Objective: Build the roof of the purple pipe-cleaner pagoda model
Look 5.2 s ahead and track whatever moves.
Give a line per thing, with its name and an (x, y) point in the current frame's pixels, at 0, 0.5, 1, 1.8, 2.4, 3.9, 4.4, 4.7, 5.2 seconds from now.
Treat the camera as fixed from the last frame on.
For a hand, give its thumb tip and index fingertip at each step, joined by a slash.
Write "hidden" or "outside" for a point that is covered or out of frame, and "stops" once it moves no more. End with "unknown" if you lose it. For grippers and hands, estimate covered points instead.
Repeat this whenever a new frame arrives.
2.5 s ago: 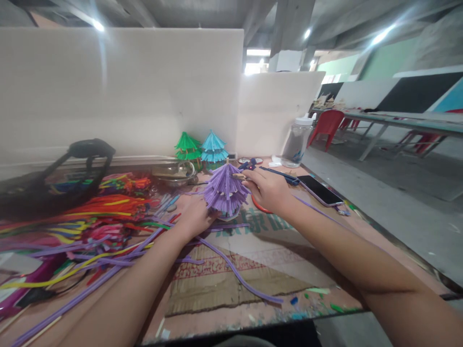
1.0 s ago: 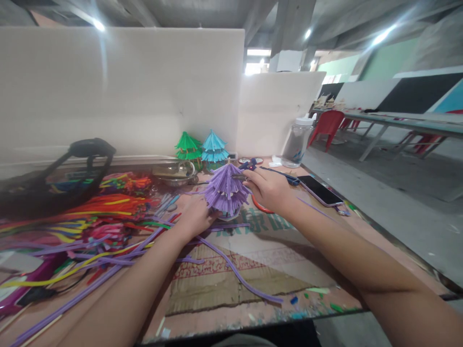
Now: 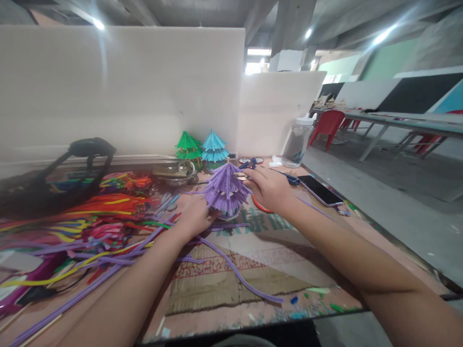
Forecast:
left hand: (220, 210)/(221, 197) (221, 211)/(220, 197) (220, 210)/(220, 198) (220, 210)/(221, 198) (220, 210)/(220, 197) (217, 210)/(216, 207) stops
right hand: (245, 181)/(242, 173) (245, 181)/(243, 174) (244, 183)/(242, 176) (244, 183)/(242, 176) (245, 181)/(242, 176) (240, 189)/(239, 185) stops

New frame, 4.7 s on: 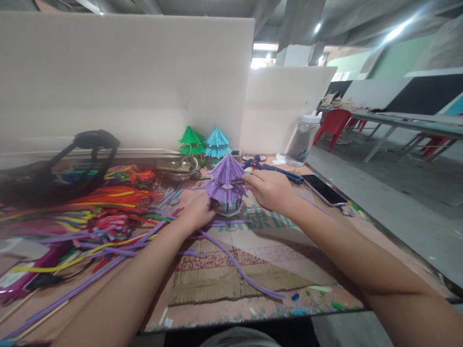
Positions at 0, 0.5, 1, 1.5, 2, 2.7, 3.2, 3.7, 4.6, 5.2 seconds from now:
purple pipe-cleaner pagoda: (227, 185) (227, 185) (227, 184) (228, 185) (230, 186) (229, 186) (230, 186) (229, 186) (229, 186) (214, 184)
small metal thread snips: (242, 181) (242, 181) (243, 180) (242, 182) (246, 177) (244, 183) (245, 182) (244, 182) (245, 181) (248, 169)
left hand: (220, 206)/(219, 203) (220, 207)/(218, 203) (220, 206)/(220, 202) (220, 206)/(218, 204) (220, 206)/(222, 197) (221, 205)/(223, 191) (220, 205)/(222, 194) (220, 205)/(222, 194) (220, 206)/(221, 196) (206, 197)/(210, 194)
right hand: (245, 185)/(243, 180) (245, 185)/(243, 180) (247, 183)/(245, 179) (247, 184)/(244, 180) (252, 178)/(248, 174) (248, 186)/(248, 182) (249, 184)/(247, 180) (248, 185)/(247, 181) (249, 184)/(248, 180) (257, 171)/(254, 163)

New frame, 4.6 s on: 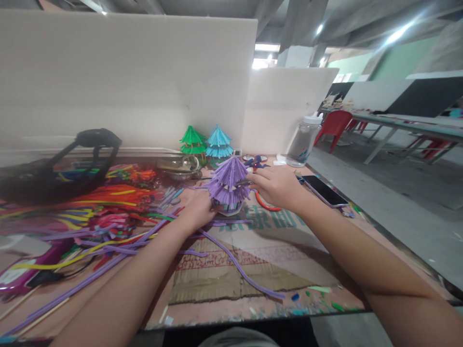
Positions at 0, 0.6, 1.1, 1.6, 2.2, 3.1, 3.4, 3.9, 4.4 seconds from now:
purple pipe-cleaner pagoda: (230, 186) (215, 184) (216, 185) (216, 183) (221, 186) (227, 185) (227, 185) (219, 181) (215, 176)
small metal thread snips: (246, 181) (250, 169) (248, 175) (246, 172) (242, 182) (241, 188) (241, 189) (247, 174) (245, 179)
left hand: (221, 205)/(221, 195) (207, 196)/(211, 194) (215, 208)/(213, 192) (213, 201)/(213, 196) (213, 206)/(215, 204) (225, 205)/(222, 193) (224, 204)/(222, 192) (220, 201)/(213, 194) (217, 198)/(211, 188)
right hand: (250, 184)/(249, 180) (258, 171)/(255, 164) (257, 176)/(255, 170) (251, 176)/(248, 168) (244, 186)/(242, 179) (249, 191)/(239, 187) (251, 189)/(240, 188) (255, 180)/(248, 172) (253, 183)/(250, 175)

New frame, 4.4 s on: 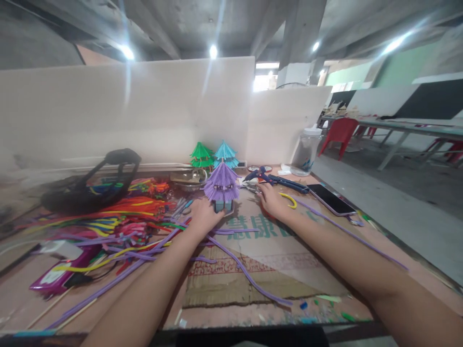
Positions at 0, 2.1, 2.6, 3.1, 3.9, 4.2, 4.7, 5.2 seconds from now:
small metal thread snips: (250, 189) (250, 198) (254, 202) stops
scissors with red and yellow handles: (266, 195) (266, 195) (266, 195) (262, 200) (281, 190) (268, 169) stops
right hand: (258, 192)/(255, 185) (252, 202)/(250, 198) (276, 201)/(271, 189) (273, 196)/(269, 194) (288, 187)/(285, 181) (278, 182)/(275, 164) (268, 179)/(267, 170) (265, 181)/(268, 172)

